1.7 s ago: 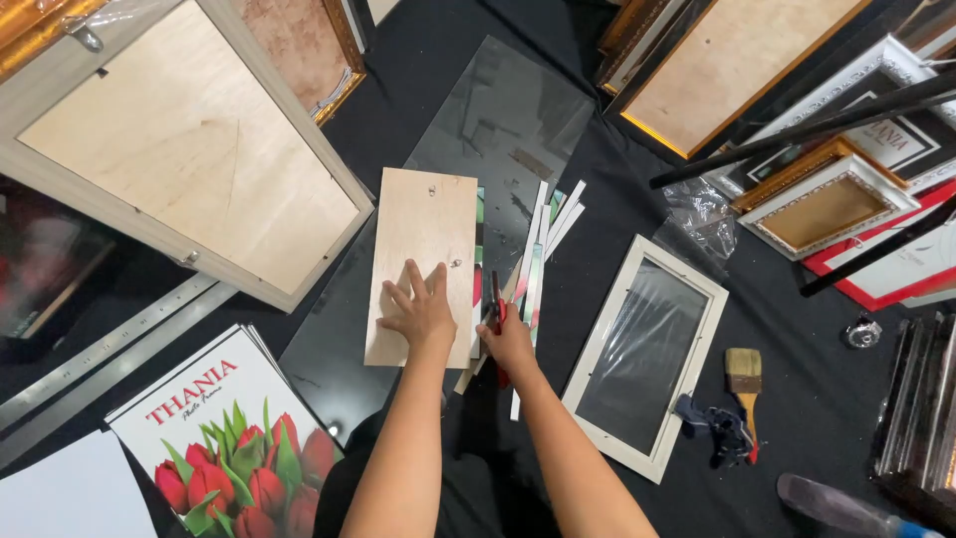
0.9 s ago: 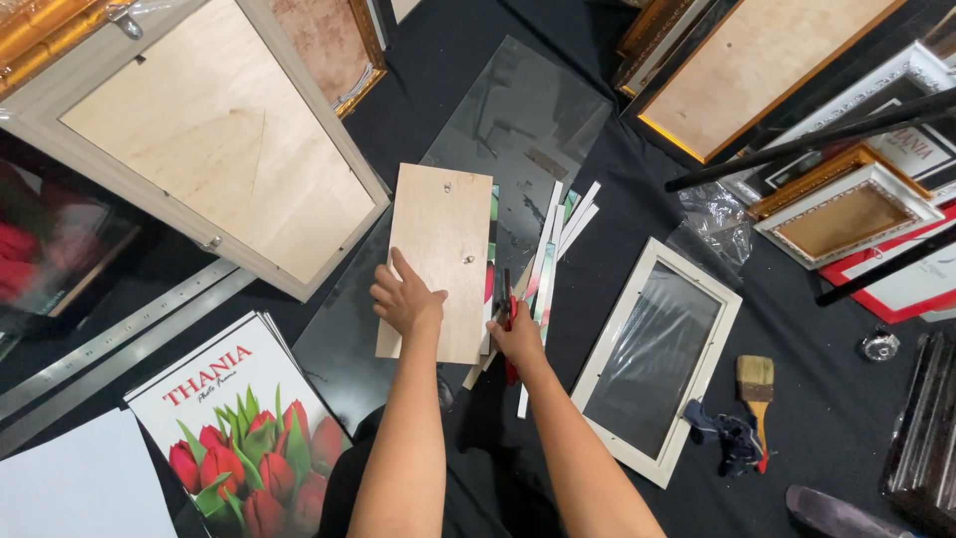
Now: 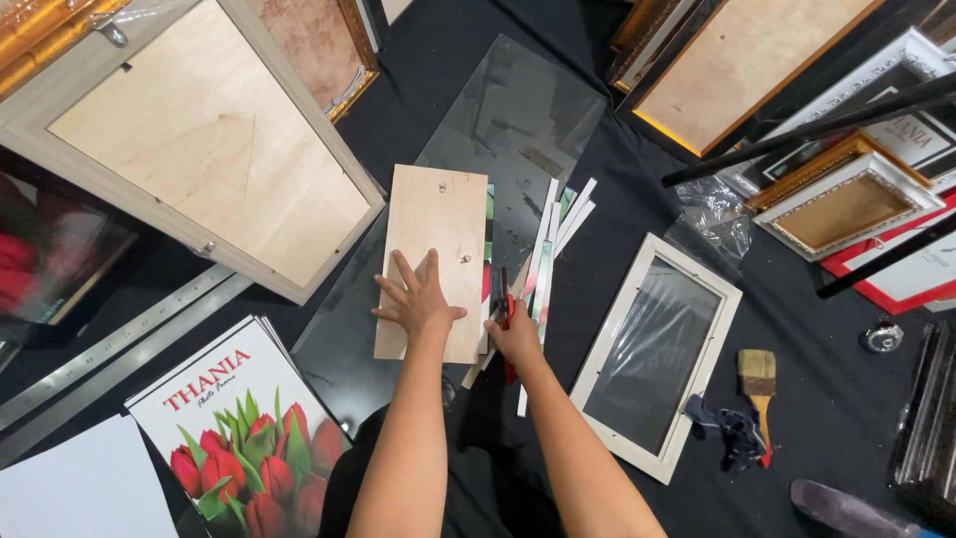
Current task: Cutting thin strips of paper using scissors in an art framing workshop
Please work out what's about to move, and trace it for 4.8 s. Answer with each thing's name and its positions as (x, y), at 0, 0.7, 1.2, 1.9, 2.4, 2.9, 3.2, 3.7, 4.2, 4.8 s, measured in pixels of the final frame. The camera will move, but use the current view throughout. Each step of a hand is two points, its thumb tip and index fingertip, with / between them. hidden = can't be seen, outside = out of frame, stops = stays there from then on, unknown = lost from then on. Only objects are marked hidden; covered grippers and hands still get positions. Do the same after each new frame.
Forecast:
red utility knife: (506, 302) (508, 305) (503, 302) (511, 258) (487, 218) (487, 235) (490, 295) (481, 223) (483, 241) (489, 324)
left hand: (462, 315)/(432, 254) (461, 315)/(431, 257) (451, 335)/(447, 261) (442, 337)/(446, 269) stops
right hand: (485, 320)/(506, 307) (486, 322)/(507, 310) (482, 318)/(502, 307) (499, 275)/(505, 272) (487, 243)/(488, 245) (488, 259)/(488, 259) (483, 318)/(491, 319) (476, 243)/(480, 244) (486, 263)/(485, 264) (482, 341)/(486, 342)

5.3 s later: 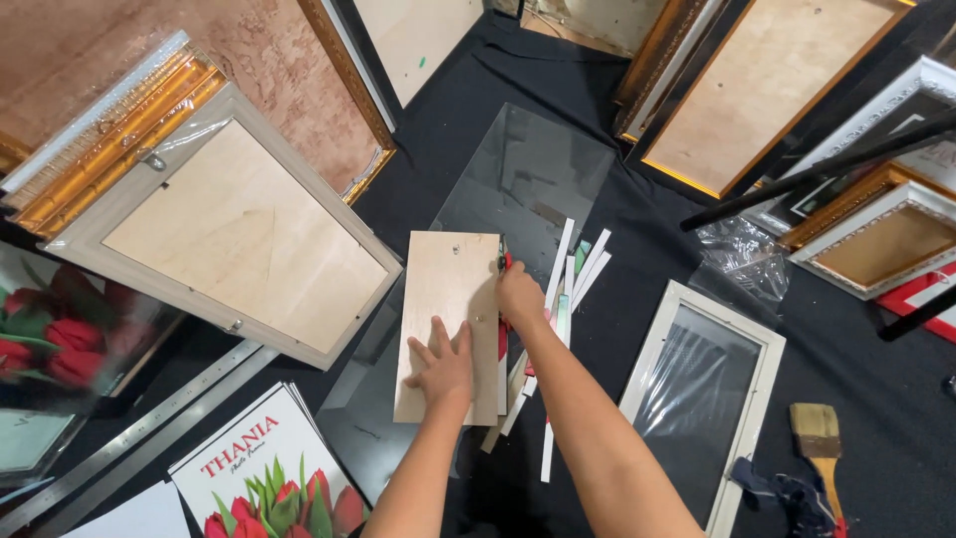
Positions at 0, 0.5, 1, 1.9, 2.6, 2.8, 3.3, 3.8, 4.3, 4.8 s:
red utility knife: (506, 262) (504, 363) (540, 366) (536, 366) (511, 266) (500, 267) (501, 371) (585, 364) (531, 309) (505, 301)
right hand: (504, 276)/(510, 280) (506, 385)/(510, 384) (528, 383)/(539, 386) (527, 382)/(535, 386) (507, 290)/(518, 262) (498, 304)/(502, 265) (502, 413)/(507, 362) (578, 397)/(594, 363) (521, 325)/(533, 295) (502, 341)/(504, 302)

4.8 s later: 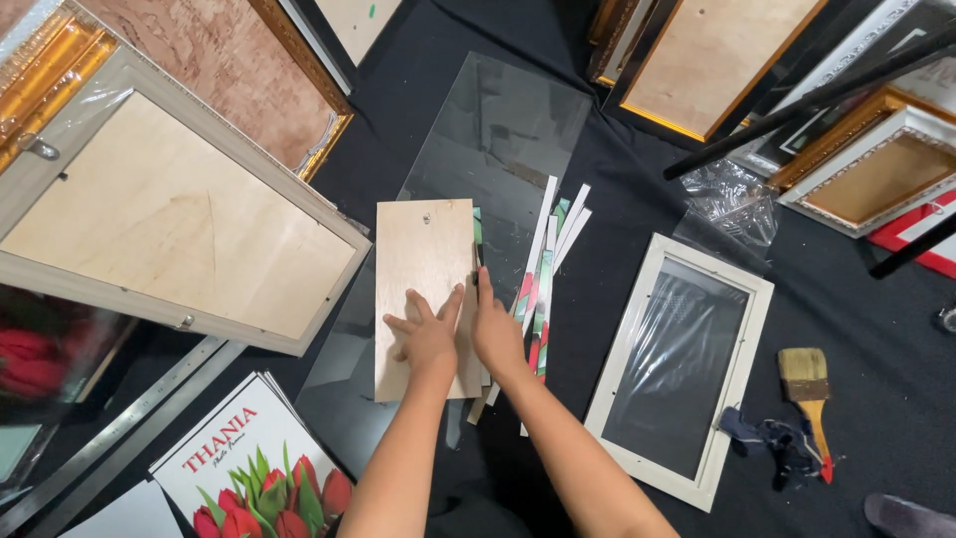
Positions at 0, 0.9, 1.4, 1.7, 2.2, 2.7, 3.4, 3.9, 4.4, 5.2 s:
red utility knife: (481, 269) (492, 306) (475, 229) (475, 228) (481, 308) (476, 229) (483, 225) (486, 292) (476, 266) (480, 220)
right hand: (480, 311)/(481, 270) (495, 349)/(497, 303) (472, 270)/(479, 229) (472, 270)/(479, 228) (485, 366)/(484, 317) (473, 273)/(480, 229) (484, 258)/(488, 220) (485, 335)/(490, 289) (472, 309)/(476, 264) (480, 255)/(485, 214)

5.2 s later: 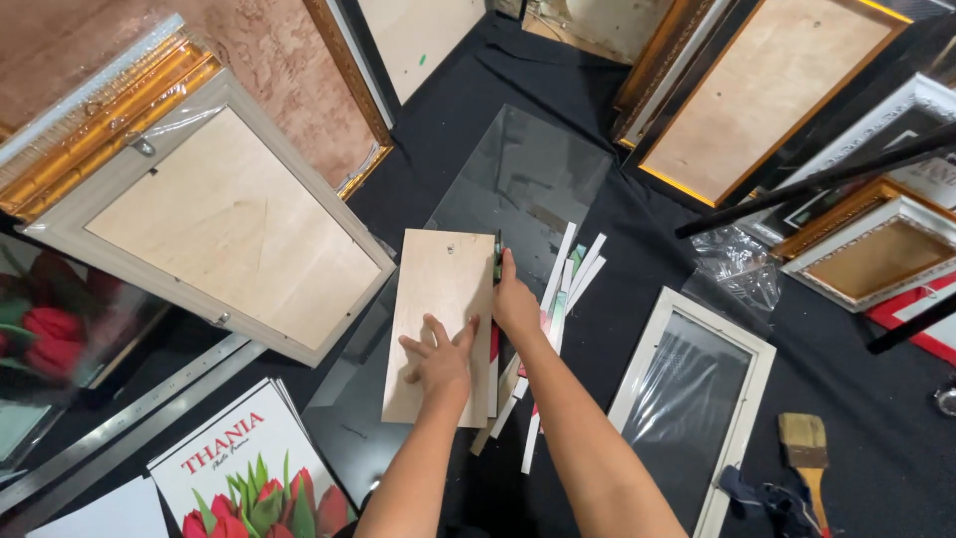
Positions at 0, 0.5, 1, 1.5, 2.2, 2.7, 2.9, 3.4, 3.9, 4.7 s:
red utility knife: (502, 256) (494, 348) (497, 260) (493, 344) (494, 319) (521, 257) (520, 258) (507, 257) (495, 329) (504, 268)
right hand: (499, 288)/(507, 251) (490, 406)/(494, 358) (495, 293)/(504, 255) (494, 404)/(497, 355) (485, 361)/(491, 320) (494, 293)/(526, 252) (502, 290)/(523, 254) (504, 287)/(511, 255) (494, 365)/(500, 325) (501, 303)/(509, 264)

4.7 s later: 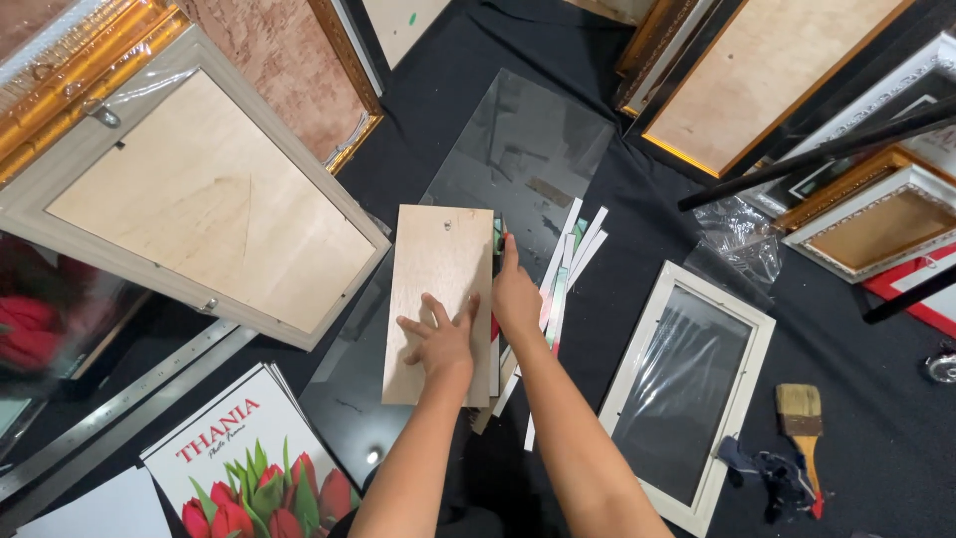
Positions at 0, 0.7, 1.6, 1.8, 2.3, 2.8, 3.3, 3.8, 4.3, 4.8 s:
red utility knife: (505, 242) (528, 230) (560, 370) (571, 363) (574, 353) (581, 353) (515, 244) (499, 316) (585, 347) (576, 344)
left hand: (449, 371)/(470, 300) (448, 371)/(471, 299) (434, 367)/(465, 290) (447, 376)/(460, 298) (462, 370)/(440, 325) (476, 345)/(451, 307) (474, 359)/(460, 303) (473, 356)/(461, 299) (472, 355)/(453, 301) (477, 338)/(466, 296)
right hand: (502, 278)/(510, 239) (507, 259)/(538, 223) (554, 397)/(573, 365) (561, 389)/(579, 356) (562, 369)/(580, 342) (568, 377)/(587, 349) (512, 277)/(520, 239) (495, 360)/(503, 314) (568, 383)/(584, 353) (562, 375)/(577, 347)

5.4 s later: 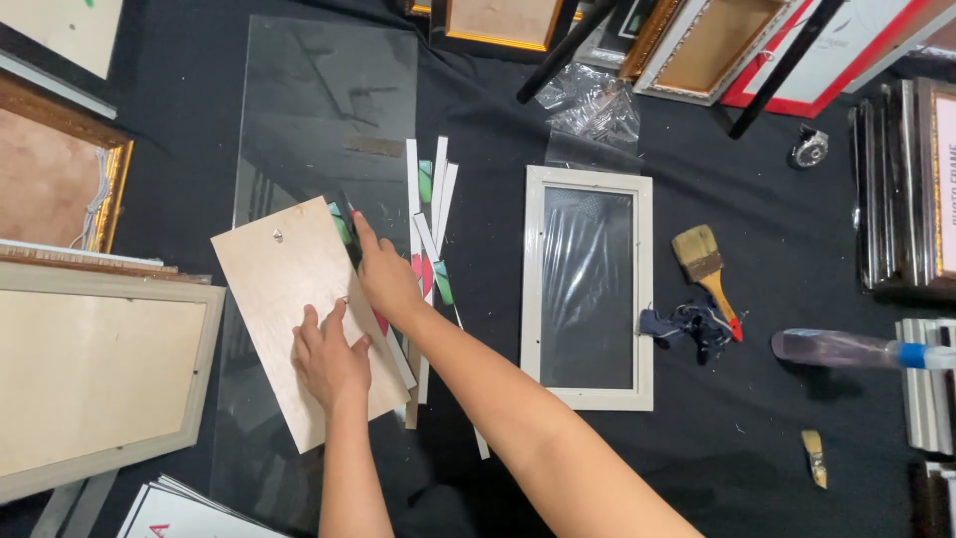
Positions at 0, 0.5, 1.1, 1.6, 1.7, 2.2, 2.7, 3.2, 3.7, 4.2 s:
red utility knife: (357, 221) (364, 268) (384, 329) (453, 326) (457, 331) (441, 293) (394, 207) (339, 211) (379, 298) (462, 273)
right hand: (365, 263)/(359, 218) (373, 315)/(369, 260) (412, 379)/(386, 330) (458, 360)/(454, 319) (462, 355)/(459, 315) (446, 325)/(443, 283) (396, 251)/(395, 200) (355, 264)/(343, 210) (395, 339)/(383, 294) (466, 322)/(466, 274)

